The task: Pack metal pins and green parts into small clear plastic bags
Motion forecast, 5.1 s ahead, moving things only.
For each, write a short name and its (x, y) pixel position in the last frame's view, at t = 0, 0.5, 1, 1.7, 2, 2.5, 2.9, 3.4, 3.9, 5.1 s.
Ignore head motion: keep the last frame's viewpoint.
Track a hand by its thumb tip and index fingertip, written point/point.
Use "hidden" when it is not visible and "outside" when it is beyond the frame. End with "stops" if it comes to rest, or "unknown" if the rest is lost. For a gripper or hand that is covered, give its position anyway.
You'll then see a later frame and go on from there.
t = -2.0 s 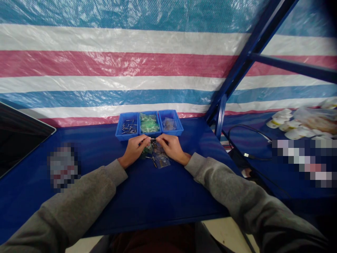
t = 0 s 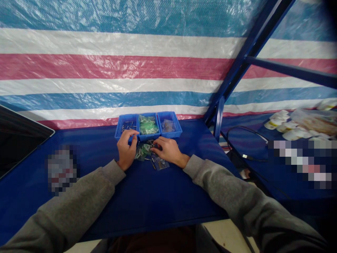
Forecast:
left hand: (136, 136)/(139, 134) (145, 131)/(143, 132) (145, 132)/(143, 132) (147, 130)/(147, 130) (148, 131)/(151, 132) (147, 134)/(147, 137) (148, 134)/(147, 135) (148, 134)/(147, 135) (138, 119)/(137, 118) (145, 141)/(149, 137)
right hand: (152, 149)/(155, 146) (152, 149)/(155, 147) (152, 149)/(155, 147) (153, 148)/(155, 147) (153, 148)/(155, 147) (153, 148)/(155, 147) (153, 148)/(155, 147) (154, 147)/(155, 147) (154, 147)/(155, 147) (157, 144)/(157, 146)

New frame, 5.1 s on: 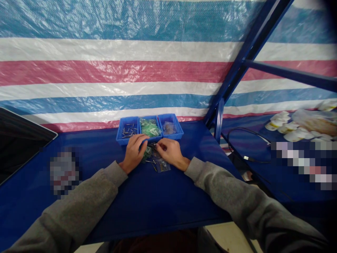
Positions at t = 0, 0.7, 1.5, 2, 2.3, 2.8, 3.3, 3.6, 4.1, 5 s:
left hand: (146, 143)/(150, 139) (150, 146)/(153, 142) (151, 148)/(153, 146) stops
right hand: (158, 146)/(158, 148) (161, 144)/(160, 148) (161, 140)/(157, 140) (158, 143)/(155, 141) (158, 142)/(155, 142) (157, 142)/(156, 145) (157, 143)/(157, 148) stops

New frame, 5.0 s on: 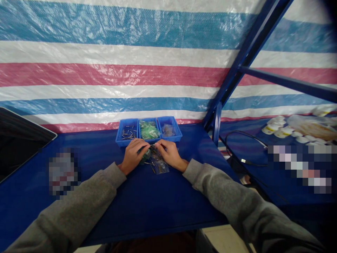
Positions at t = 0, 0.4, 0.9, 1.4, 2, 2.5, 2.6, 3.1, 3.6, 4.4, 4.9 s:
left hand: (149, 148)/(150, 147) (149, 148)/(150, 147) (150, 149)/(151, 147) (148, 148)/(149, 149) (148, 148)/(149, 146) (148, 149)/(149, 149) (149, 149)/(149, 149) (151, 151)/(152, 151) (151, 151)/(152, 150) (153, 153)/(151, 155) (153, 153)/(150, 157)

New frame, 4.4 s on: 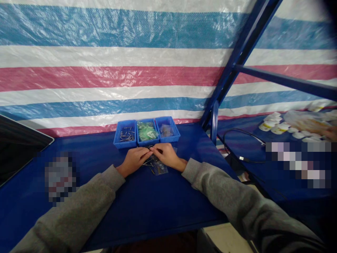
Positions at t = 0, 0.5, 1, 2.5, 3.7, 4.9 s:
left hand: (151, 154)/(150, 156) (151, 155)/(149, 158) (145, 150)/(146, 152) (146, 149)/(145, 152) (147, 150)/(147, 152) (144, 148)/(147, 148)
right hand: (152, 149)/(155, 156) (152, 149)/(155, 156) (149, 168)/(149, 160) (152, 149)/(151, 152) (153, 148)/(151, 151) (154, 147)/(152, 150)

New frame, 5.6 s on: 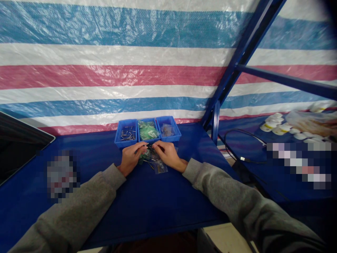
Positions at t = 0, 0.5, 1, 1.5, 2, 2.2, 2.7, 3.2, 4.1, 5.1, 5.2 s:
small metal pin: (151, 166) (151, 166) (151, 166) (151, 166) (151, 166) (151, 166) (151, 166) (151, 158) (150, 145) (149, 141) (150, 142)
right hand: (155, 146)/(153, 149) (155, 146)/(153, 150) (154, 147)/(152, 147) (153, 148)/(151, 148) (151, 156)/(151, 156) (151, 155)/(152, 156) (152, 158)/(153, 157) (152, 165)/(151, 161) (154, 148)/(151, 147) (155, 147)/(153, 148) (155, 147)/(153, 148)

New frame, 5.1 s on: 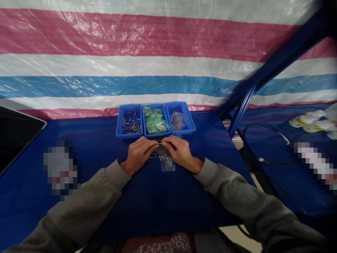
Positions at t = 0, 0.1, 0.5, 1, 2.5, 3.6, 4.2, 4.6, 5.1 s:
right hand: (165, 144)/(161, 144) (165, 144)/(162, 144) (164, 147)/(160, 145) (163, 147)/(160, 146) (165, 149)/(163, 149) (166, 150)/(161, 149) (172, 148)/(166, 146) (170, 149)/(166, 146) (166, 153)/(162, 151)

